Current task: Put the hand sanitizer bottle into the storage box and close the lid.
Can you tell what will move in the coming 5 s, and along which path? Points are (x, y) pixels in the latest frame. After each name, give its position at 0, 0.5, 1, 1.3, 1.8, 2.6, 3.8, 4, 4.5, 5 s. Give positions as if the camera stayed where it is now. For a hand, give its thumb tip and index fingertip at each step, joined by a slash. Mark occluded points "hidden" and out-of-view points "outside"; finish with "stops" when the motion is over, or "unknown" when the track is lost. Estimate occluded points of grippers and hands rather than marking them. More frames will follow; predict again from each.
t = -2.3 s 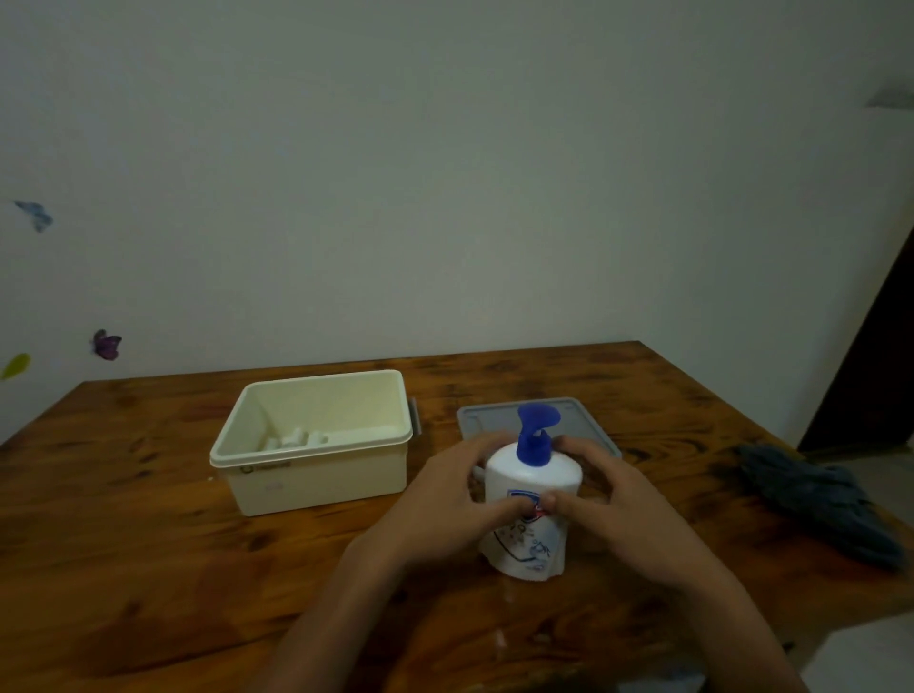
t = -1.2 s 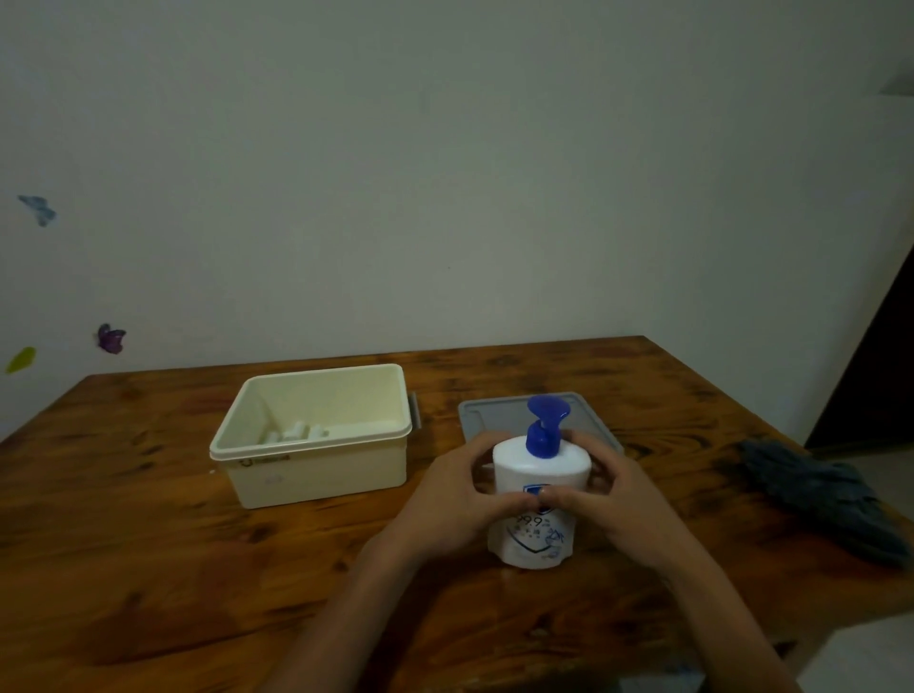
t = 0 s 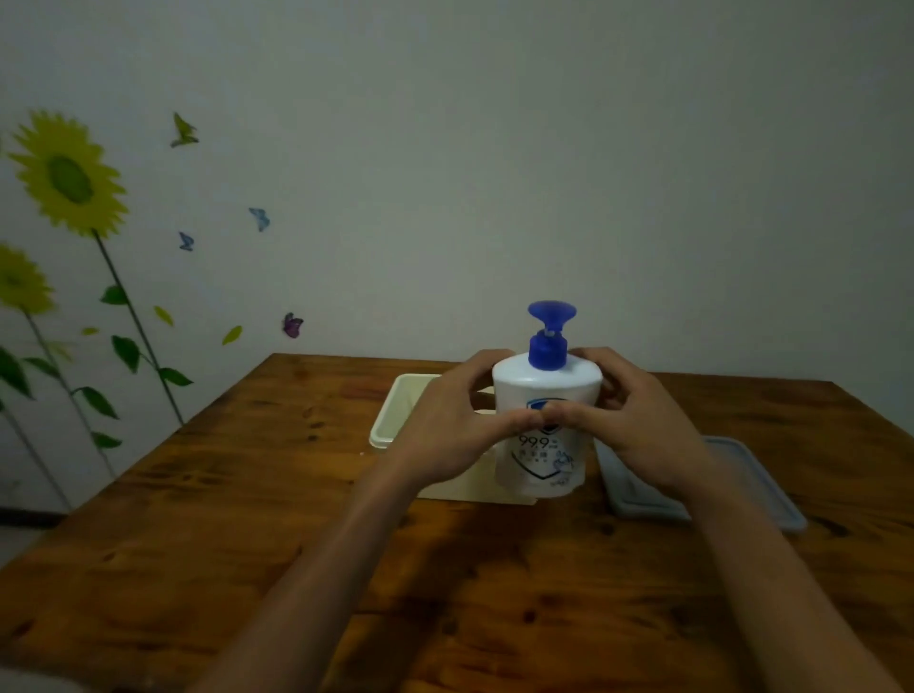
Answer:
white hand sanitizer bottle with blue pump: (546, 413) (496, 356) (481, 391) (481, 406) (484, 430) (488, 448) (442, 424) stops
gray plastic box lid: (707, 483) (707, 483) (707, 483) (707, 483) (707, 483) (707, 483) (707, 483) (695, 476) (706, 448) (721, 412)
left hand: (545, 412)/(524, 352) (490, 346)/(471, 303) (470, 370)/(456, 344) (469, 383)/(457, 374) (467, 400)/(450, 413) (466, 407)/(432, 411) (684, 533)/(626, 457) (677, 521)/(628, 457) (682, 480)/(641, 434) (688, 441)/(646, 396)
right hand: (554, 413)/(555, 355) (493, 343)/(497, 298) (471, 363)/(465, 333) (464, 381)/(454, 360) (455, 402)/(441, 387) (446, 407)/(453, 390) (737, 534)/(778, 470) (728, 523)/(767, 462) (741, 489)/(772, 460) (762, 457)/(792, 428)

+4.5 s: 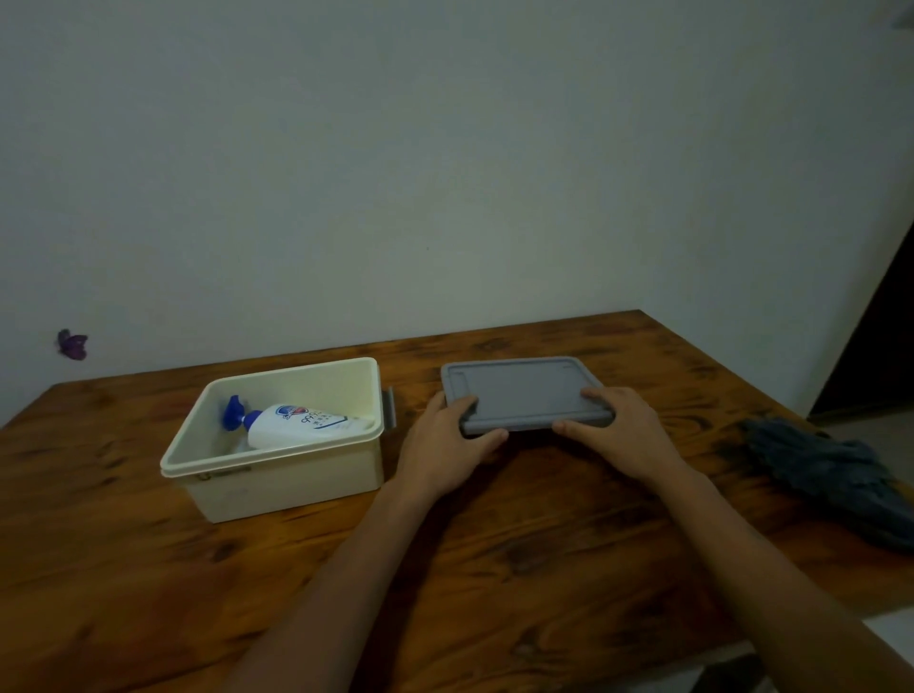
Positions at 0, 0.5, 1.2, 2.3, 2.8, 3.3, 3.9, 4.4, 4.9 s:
gray plastic box lid: (524, 393) (527, 357) (378, 345) (269, 405) (273, 411) (297, 414) (280, 409) (292, 410) (289, 409)
cream plastic storage box: (283, 442) (283, 442) (283, 442) (283, 442) (283, 442) (283, 442) (283, 442) (283, 442) (281, 466)
left hand: (506, 429)/(472, 392) (501, 392)/(467, 355) (341, 383)/(313, 343) (220, 453)/(200, 410) (222, 461)/(203, 418) (274, 384)/(255, 362) (266, 411)/(256, 382) (232, 406)/(213, 383) (198, 423)/(211, 405)
right hand: (555, 424)/(583, 390) (563, 392)/(590, 359) (411, 377)/(448, 342) (293, 442)/(340, 394) (300, 444)/(343, 404) (294, 377)/(326, 353) (271, 412)/(287, 383) (313, 381)/(340, 369) (363, 383)/(363, 364)

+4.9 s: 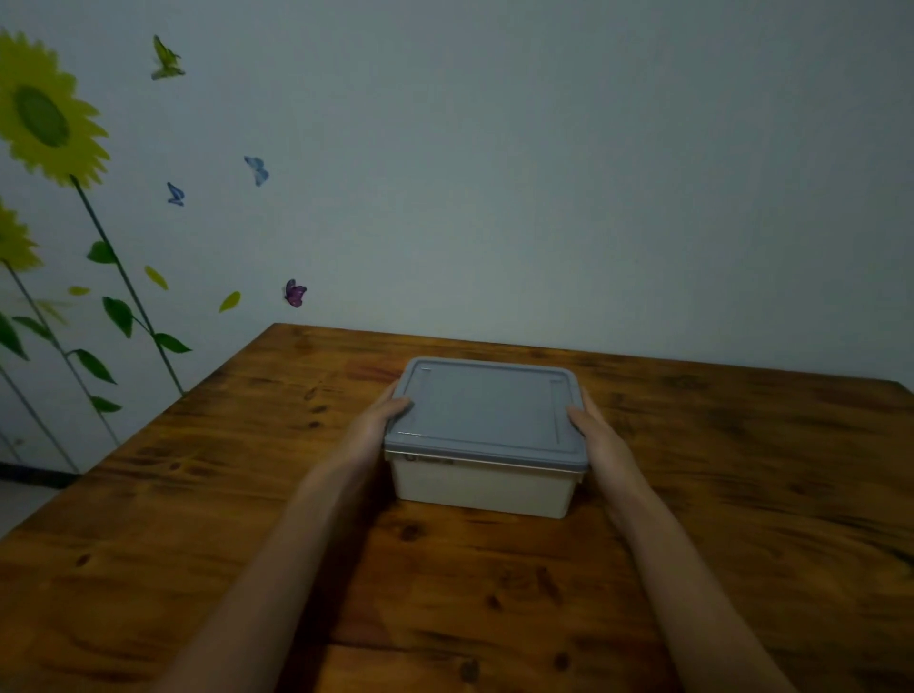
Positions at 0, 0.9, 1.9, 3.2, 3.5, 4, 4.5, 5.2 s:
gray plastic box lid: (488, 409) (507, 422) (586, 498) (588, 502) (589, 503) (582, 498) (577, 495) (585, 497)
cream plastic storage box: (486, 472) (503, 490) (584, 586) stops
left hand: (411, 402)/(420, 386) (425, 411)/(435, 396) (482, 476)/(491, 452) (449, 457)/(505, 465) (470, 451)/(504, 449) (507, 441)/(493, 415) (535, 473)/(497, 416) (579, 457)/(541, 403)
right hand: (571, 403)/(570, 380) (598, 414)/(586, 395) (706, 495)/(686, 463) (763, 474)/(696, 458) (729, 473)/(678, 475) (648, 456)/(659, 414) (630, 466)/(636, 426) (608, 436)/(618, 401)

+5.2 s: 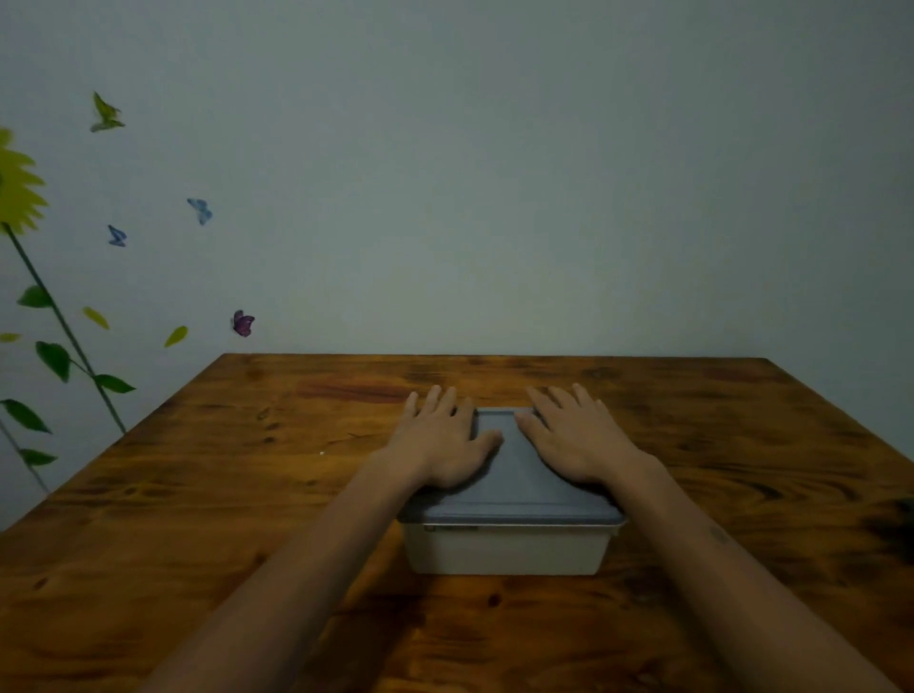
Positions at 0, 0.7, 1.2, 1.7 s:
right hand: (520, 412)/(531, 386) (512, 420)/(521, 391) (518, 420)/(523, 420) (534, 423)/(525, 432)

